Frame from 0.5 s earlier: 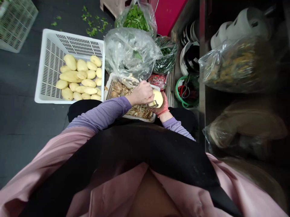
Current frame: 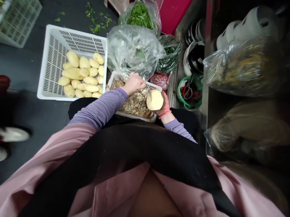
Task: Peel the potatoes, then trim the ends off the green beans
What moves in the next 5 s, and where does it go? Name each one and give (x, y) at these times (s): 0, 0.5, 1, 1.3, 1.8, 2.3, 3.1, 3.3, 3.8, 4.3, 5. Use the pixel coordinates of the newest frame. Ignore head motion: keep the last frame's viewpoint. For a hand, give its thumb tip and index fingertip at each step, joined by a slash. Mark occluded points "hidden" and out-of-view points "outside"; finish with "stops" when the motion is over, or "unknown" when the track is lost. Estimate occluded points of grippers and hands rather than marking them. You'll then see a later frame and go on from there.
metal vegetable peeler: (143, 84) (147, 92) (151, 100) (150, 98) (141, 83) (144, 86) (145, 84) (153, 101) (140, 82) (145, 90) (153, 102)

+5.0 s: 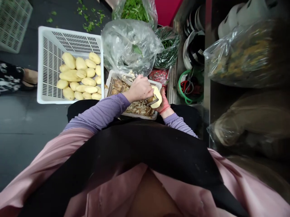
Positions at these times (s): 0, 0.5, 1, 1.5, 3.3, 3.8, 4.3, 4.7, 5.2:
metal vegetable peeler: (153, 100) (151, 96) (148, 94) (149, 92) (145, 89) (139, 80) (140, 80) (148, 94) (139, 78)
large potato: (155, 97) (155, 98) (153, 98) (155, 99) (152, 101) (152, 103) (153, 103) (154, 99) (155, 99)
left hand: (153, 90)/(147, 95) (147, 85)/(141, 92) (145, 80)/(138, 87) (145, 82)/(142, 90) (142, 75)/(134, 81) (140, 73)/(134, 81) (140, 75)/(135, 83) (146, 83)/(140, 89) (138, 70)/(135, 78)
right hand: (157, 85)/(150, 88) (158, 87)/(151, 88) (156, 85)/(150, 89) (158, 85)/(149, 89) (153, 86)/(146, 88) (154, 94)/(151, 89) (151, 98)/(151, 92) (158, 86)/(151, 88) (158, 87)/(151, 88)

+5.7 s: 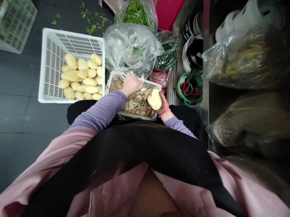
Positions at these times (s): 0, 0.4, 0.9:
metal vegetable peeler: (144, 86) (140, 82) (141, 87)
left hand: (143, 82)/(138, 89) (144, 78)/(137, 84) (136, 77)/(132, 85)

